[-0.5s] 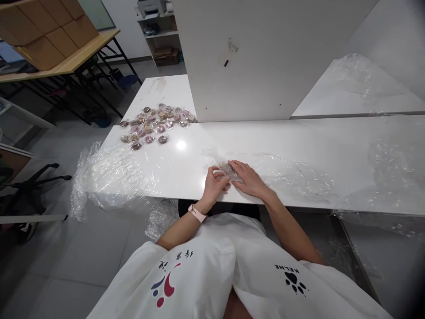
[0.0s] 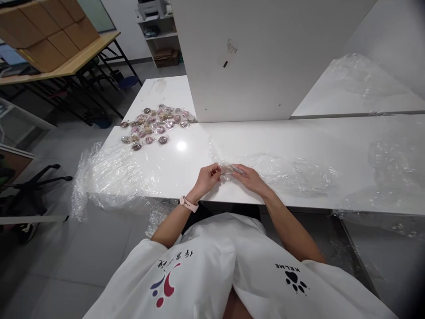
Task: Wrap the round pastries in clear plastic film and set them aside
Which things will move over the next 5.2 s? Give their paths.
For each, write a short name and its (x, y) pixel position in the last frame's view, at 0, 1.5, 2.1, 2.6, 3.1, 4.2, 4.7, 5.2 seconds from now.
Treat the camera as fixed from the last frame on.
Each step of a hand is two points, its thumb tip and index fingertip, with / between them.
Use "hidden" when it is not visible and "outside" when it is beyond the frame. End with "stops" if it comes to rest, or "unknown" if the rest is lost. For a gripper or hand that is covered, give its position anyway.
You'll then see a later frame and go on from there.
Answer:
pastries in clear plastic film: (227, 172) (229, 185) (228, 184) (217, 178) (217, 181) (230, 196) (244, 175) (314, 102)
left hand: (223, 171)/(222, 175) (231, 190)/(231, 174) (231, 200)/(234, 194) (222, 198)/(229, 194) (220, 192)/(226, 182) (231, 195)/(231, 196) (227, 182)/(228, 174) (213, 180)/(216, 177)
right hand: (232, 174)/(228, 167) (244, 209)/(237, 205) (256, 185)/(255, 185) (207, 183)/(207, 185) (210, 170)/(205, 170) (233, 181)/(225, 178) (251, 172)/(250, 171) (313, 110)/(316, 102)

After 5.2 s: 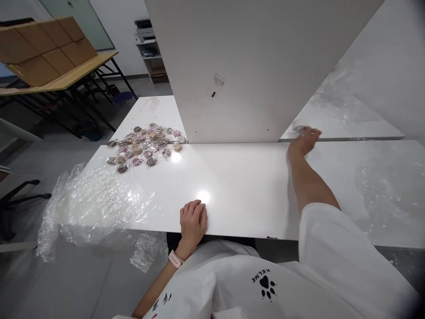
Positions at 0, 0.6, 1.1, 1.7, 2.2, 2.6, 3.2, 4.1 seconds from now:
clear plastic film sheet: hidden (397, 218) (252, 201) (210, 201) (222, 197) (229, 193) stops
round purple pastry: (167, 153) (167, 153) (167, 153) (167, 153) (167, 153) hidden hidden (239, 214)
left hand: (203, 210)/(206, 206) (203, 210)/(207, 206) (193, 202)/(190, 192) (192, 202)/(174, 182) (173, 176)/(168, 166) (187, 153)/(179, 144) (172, 155)/(168, 151) (237, 222)/(242, 202)
right hand: (300, 136)/(302, 128) (335, 206)/(350, 200) (221, 232)/(212, 221) (241, 209)/(234, 199) (224, 189)/(221, 180) (239, 210)/(234, 197) (230, 200)/(226, 188) (248, 199)/(242, 187)

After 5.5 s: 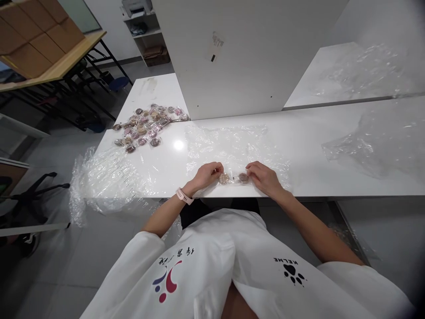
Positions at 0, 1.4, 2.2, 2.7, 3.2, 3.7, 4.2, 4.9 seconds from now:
clear plastic film sheet: (234, 158) (231, 157) (228, 161) (228, 161) (235, 162) (246, 159) (226, 167) (224, 157)
round tan pastry: (224, 178) (221, 171) (219, 166) (219, 167) hidden hidden hidden hidden
round purple pastry: (243, 178) (239, 170) (236, 166) (233, 167) hidden hidden hidden hidden
left hand: (220, 173)/(223, 175) (218, 170)/(217, 169) (216, 161)/(214, 161) (209, 178)/(212, 180) (224, 166)/(227, 154) (232, 171)/(232, 162) (223, 175)/(227, 168) (223, 156)/(218, 151)
right hand: (253, 173)/(248, 176) (246, 171)/(246, 173) (245, 160)/(248, 164) (239, 173)/(233, 166) (240, 173)/(234, 168) (260, 176)/(258, 172) (228, 174)/(225, 166) (229, 160)/(228, 153)

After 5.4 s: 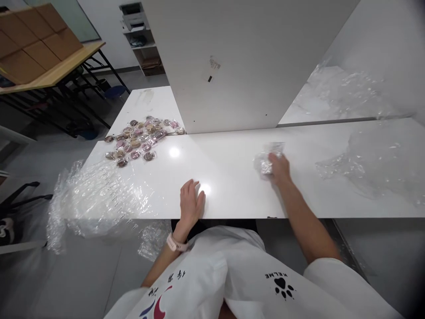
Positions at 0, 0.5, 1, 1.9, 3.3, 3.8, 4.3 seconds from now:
clear plastic film sheet: (268, 162) (279, 144) (290, 125) (290, 125) (290, 125) (290, 125) hidden
clear plastic film sheet: (372, 162) (372, 162) (376, 165) (207, 189) (243, 188) (238, 178) (238, 178)
left hand: (205, 189)/(203, 182) (206, 195)/(203, 182) (207, 195)/(203, 183) (209, 200)/(217, 195) unknown
right hand: (270, 153)/(270, 149) (282, 121)/(296, 109) (332, 171)/(334, 166) (233, 189)/(233, 194) (239, 192)/(237, 181) (236, 183)/(237, 172) (235, 182)/(237, 170)

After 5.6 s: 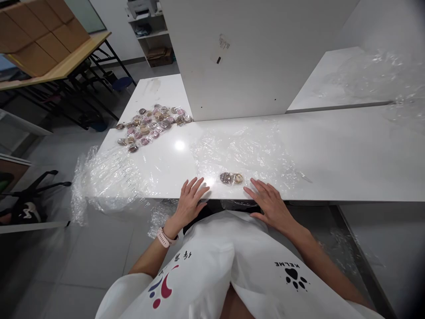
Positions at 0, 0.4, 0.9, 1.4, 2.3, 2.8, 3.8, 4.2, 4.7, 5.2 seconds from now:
clear plastic film sheet: (246, 159) (242, 159) (242, 158) (242, 165) (240, 172) (240, 171) (245, 165) (247, 164) (245, 161) (225, 161)
left hand: (204, 199)/(210, 189) (214, 186)/(216, 185) (231, 189)/(235, 174) (223, 178)/(223, 177) (220, 172)/(219, 169) (220, 177)/(221, 173) (226, 163)/(224, 153) (243, 183)/(242, 163) (242, 181)/(241, 166) (231, 178)/(235, 174)
right hand: (249, 207)/(244, 189) (239, 189)/(237, 191) (240, 162)/(238, 159) (239, 178)/(236, 177) (240, 174)/(239, 172) (240, 178)/(236, 174) (234, 172)/(230, 165) (271, 178)/(276, 170) (292, 181)/(289, 181) (228, 170)/(221, 165)

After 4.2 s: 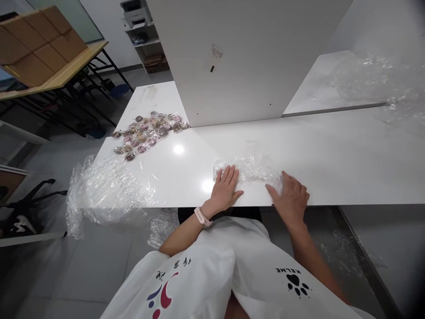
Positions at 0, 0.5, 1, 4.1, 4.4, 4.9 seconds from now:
clear plastic film sheet: (246, 170) (243, 167) (223, 168) (294, 111) (294, 111) hidden
clear plastic film sheet: hidden hidden hidden (395, 126) (376, 152) (295, 187)
left hand: (242, 190)/(240, 170) (240, 188)/(239, 172) (229, 185)/(234, 181) (217, 189)/(218, 175) (217, 187)/(216, 176) (225, 193)/(219, 179)
right hand: (270, 184)/(275, 176) (291, 186)/(288, 187) (226, 177)/(219, 173) (363, 125)/(374, 124) (278, 176)/(274, 168) (285, 184)/(282, 174)

